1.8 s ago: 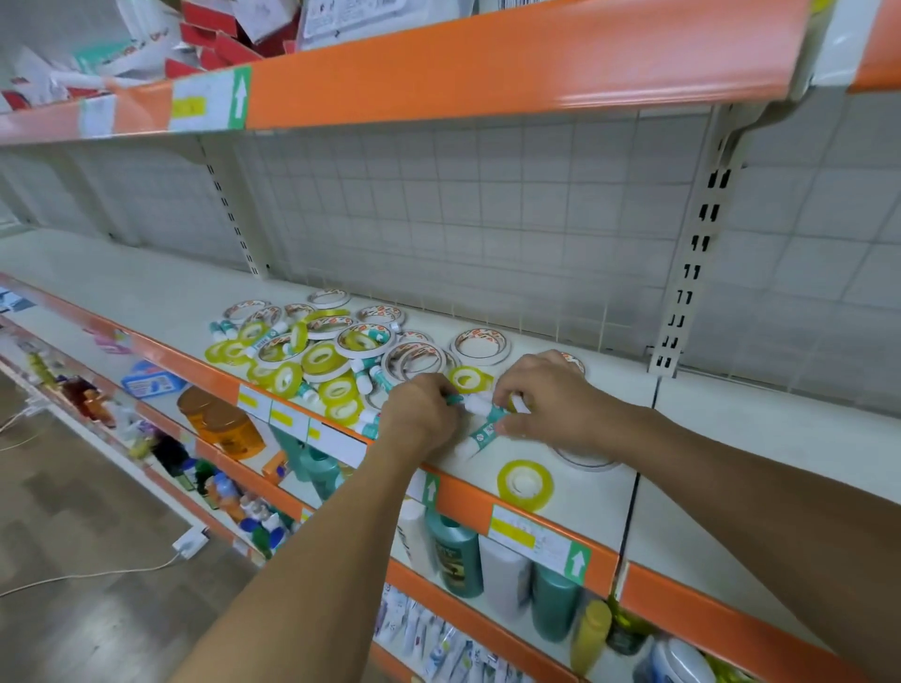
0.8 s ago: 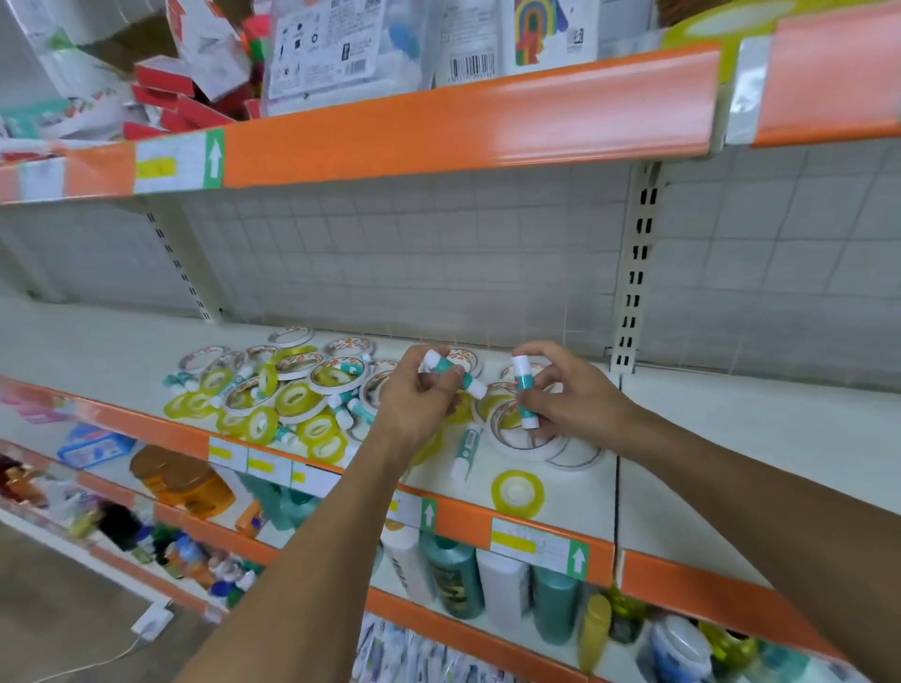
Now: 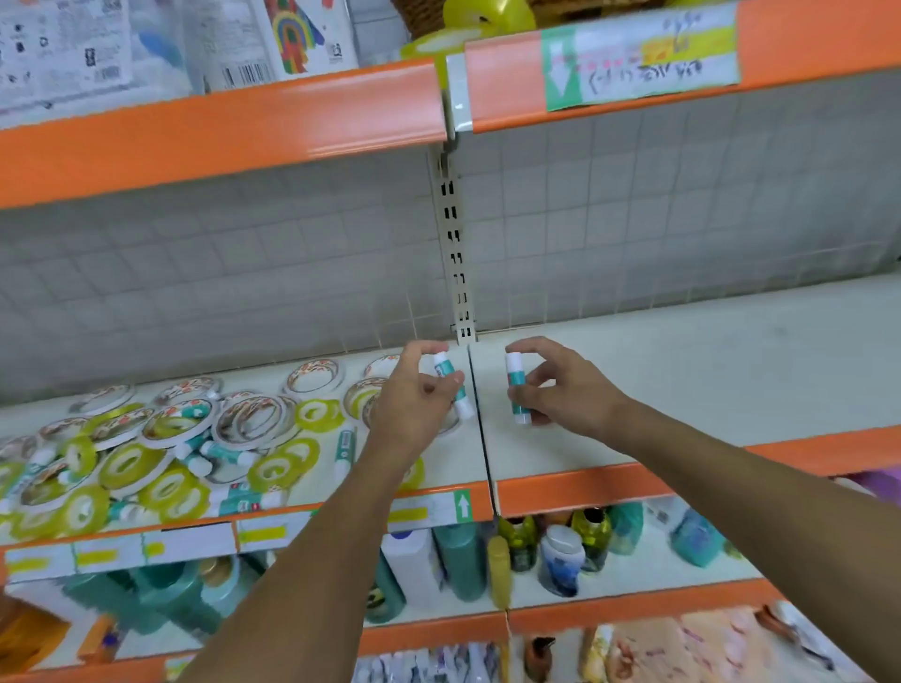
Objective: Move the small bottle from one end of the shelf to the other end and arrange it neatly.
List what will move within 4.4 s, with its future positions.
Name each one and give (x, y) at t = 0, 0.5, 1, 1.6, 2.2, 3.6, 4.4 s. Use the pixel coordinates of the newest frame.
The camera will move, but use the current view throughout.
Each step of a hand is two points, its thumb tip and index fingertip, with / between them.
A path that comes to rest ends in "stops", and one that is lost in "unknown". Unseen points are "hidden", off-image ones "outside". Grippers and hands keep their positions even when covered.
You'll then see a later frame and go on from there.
white and teal glue stick: (452, 384) (496, 372) (510, 412) (548, 377) (737, 377) outside outside
white and teal glue stick: (518, 387) (556, 395) (562, 400) (609, 414) (797, 389) outside outside
left hand: (462, 368)/(449, 350) (493, 374)/(479, 372) (492, 384)/(505, 417) (555, 378)/(541, 367) (714, 372)/(734, 365) outside outside
right hand: (509, 389)/(504, 353) (548, 397)/(550, 358) (570, 423)/(563, 397) (631, 412)/(604, 399) (832, 383)/(790, 371) outside outside

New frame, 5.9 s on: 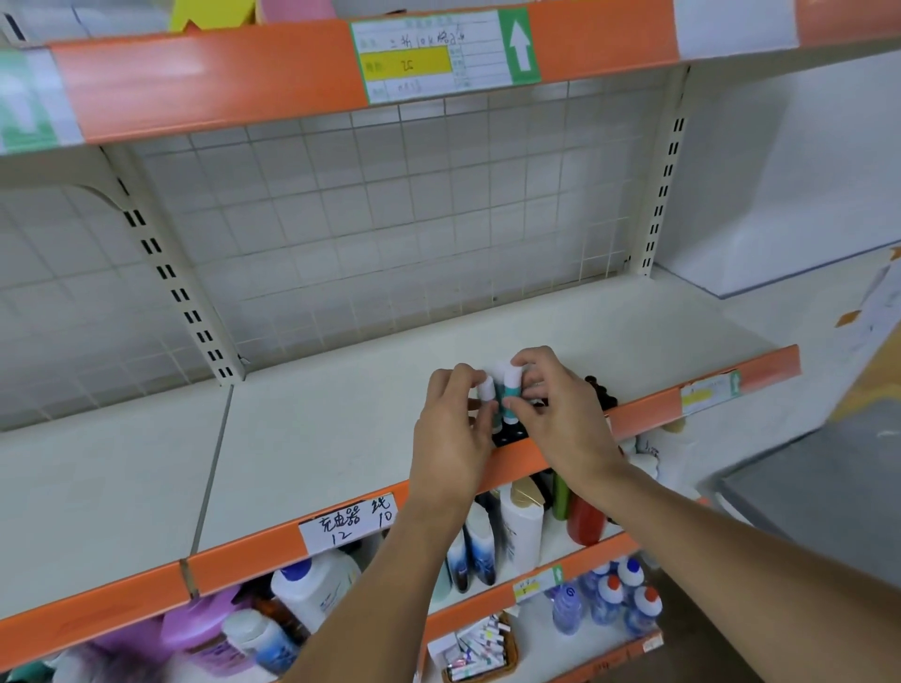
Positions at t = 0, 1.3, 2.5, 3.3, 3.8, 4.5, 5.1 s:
white and teal glue stick: (487, 399) (496, 394) (518, 399) hidden hidden hidden hidden
white and teal glue stick: (511, 393) (514, 396) (536, 396) hidden hidden hidden hidden
left hand: (490, 394)/(488, 384) (497, 399)/(496, 382) (483, 492)/(428, 475) outside outside outside outside
right hand: (508, 399)/(512, 365) (510, 408)/(507, 376) (516, 516)/(489, 471) outside/(10, 627) outside outside outside

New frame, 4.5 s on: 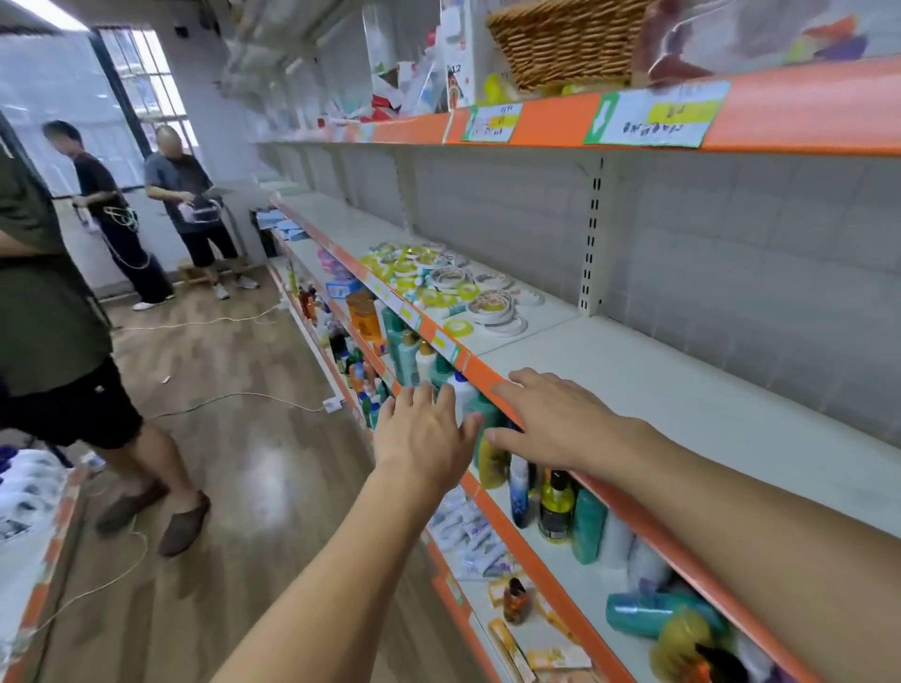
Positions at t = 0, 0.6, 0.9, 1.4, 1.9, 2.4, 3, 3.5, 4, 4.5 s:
white and teal glue stick: hidden hidden hidden hidden hidden (429, 266) (446, 275) (475, 268) (503, 272) (546, 305)
white and teal glue stick: hidden (454, 313) (454, 313) (454, 313) (448, 310) (448, 312) (452, 304) (487, 275) (523, 308) (568, 344)
left hand: (479, 408)/(448, 387) (430, 334)/(416, 320) (423, 314)/(415, 304) (429, 299)/(423, 292) (416, 286)/(427, 280) (427, 279)/(442, 275) (441, 274)/(447, 266) (473, 270)/(480, 264) (504, 274)/(514, 263) (544, 305)/(558, 300)
right hand: (485, 428)/(491, 388) (443, 348)/(451, 330) (439, 324)/(448, 306) (445, 310)/(442, 302) (448, 302)/(441, 298) (444, 301)/(443, 296) (446, 299)/(448, 293) (473, 269)/(482, 266) (513, 293)/(518, 278) (551, 328)/(563, 329)

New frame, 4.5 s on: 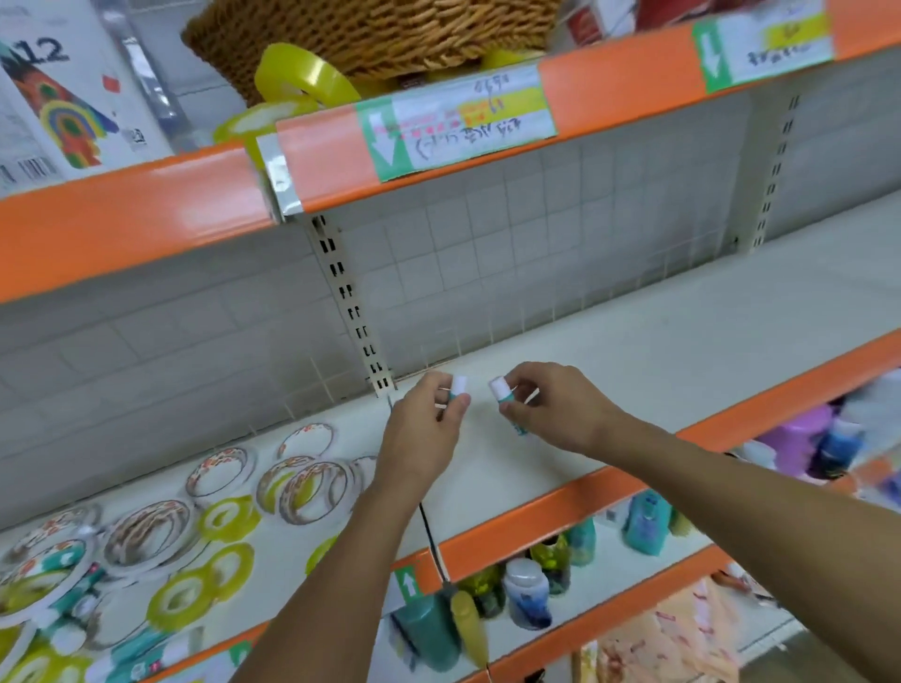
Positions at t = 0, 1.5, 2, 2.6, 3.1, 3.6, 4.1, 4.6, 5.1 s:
white and teal glue stick: (458, 390) outside outside outside outside outside outside outside outside
white and teal glue stick: (507, 403) outside outside outside outside outside outside outside outside
left hand: (464, 390)/(457, 375) outside outside outside outside outside outside outside outside
right hand: (500, 401)/(502, 391) outside outside outside outside outside outside outside outside

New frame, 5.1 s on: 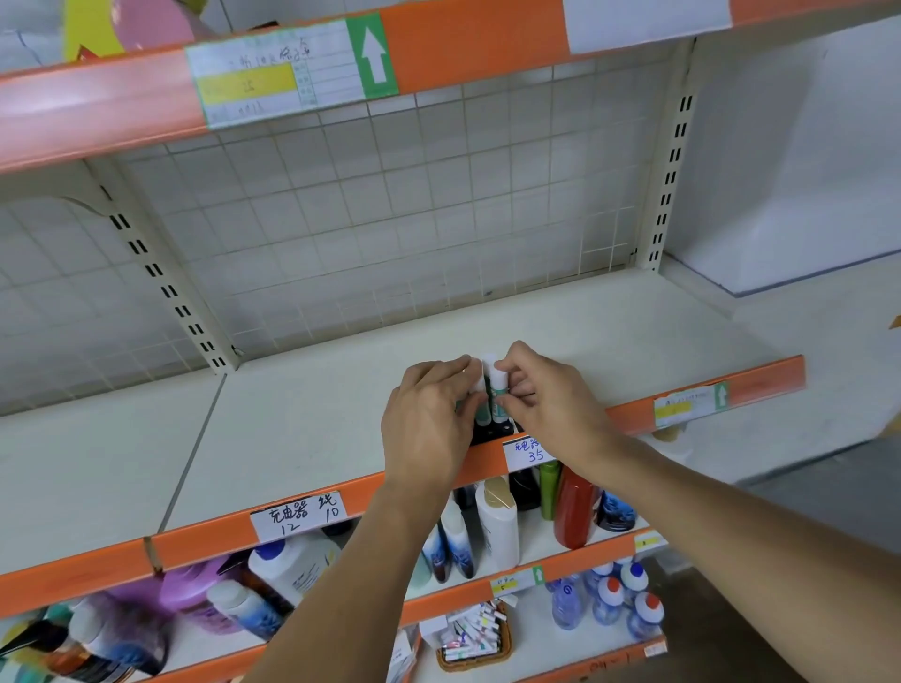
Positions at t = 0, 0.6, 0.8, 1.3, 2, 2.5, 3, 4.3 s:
left hand: (475, 393)/(473, 362) (468, 400)/(472, 349) (466, 417)/(470, 350) (397, 457)/(360, 409) outside outside outside outside
right hand: (503, 397)/(501, 373) (505, 399)/(497, 374) (514, 408)/(491, 365) (443, 413)/(431, 366) outside outside outside outside

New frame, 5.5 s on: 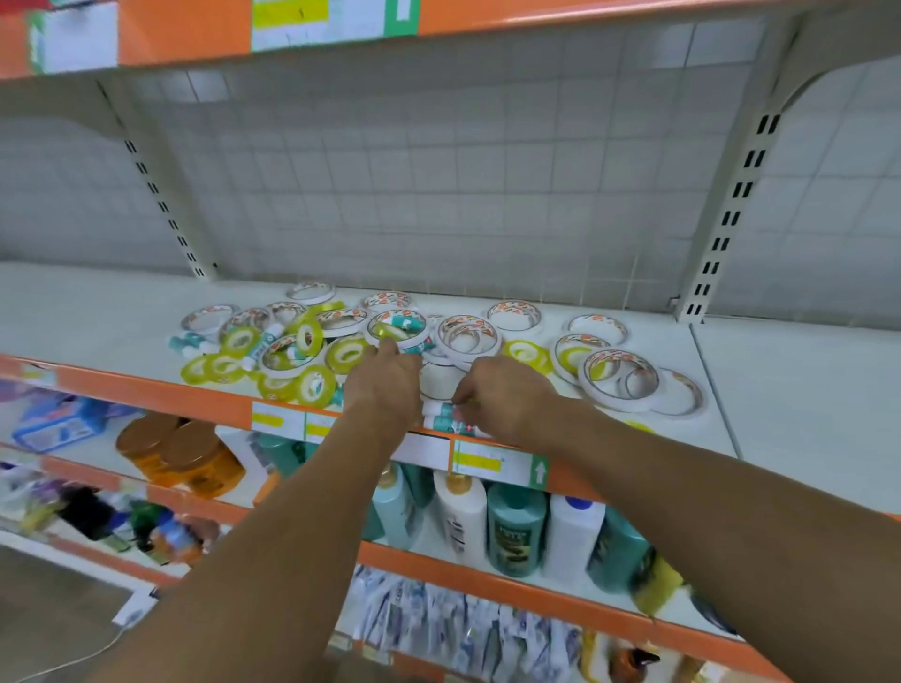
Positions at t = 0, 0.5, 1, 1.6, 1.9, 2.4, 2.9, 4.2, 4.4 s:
white and teal glue stick: hidden (411, 378) (424, 377) (502, 340) (604, 350) outside outside outside hidden
white and teal glue stick: (439, 410) (446, 408) (448, 400) (642, 424) (775, 440) outside outside hidden hidden
left hand: (407, 386)/(414, 356) (397, 377)/(410, 353) (422, 375)/(420, 354) (519, 352)/(511, 323) (615, 361)/(606, 331) outside outside outside unknown
right hand: (452, 408)/(453, 404) (452, 408)/(467, 392) (460, 406)/(452, 380) (597, 370)/(554, 343) (734, 393)/(680, 352) outside outside unknown

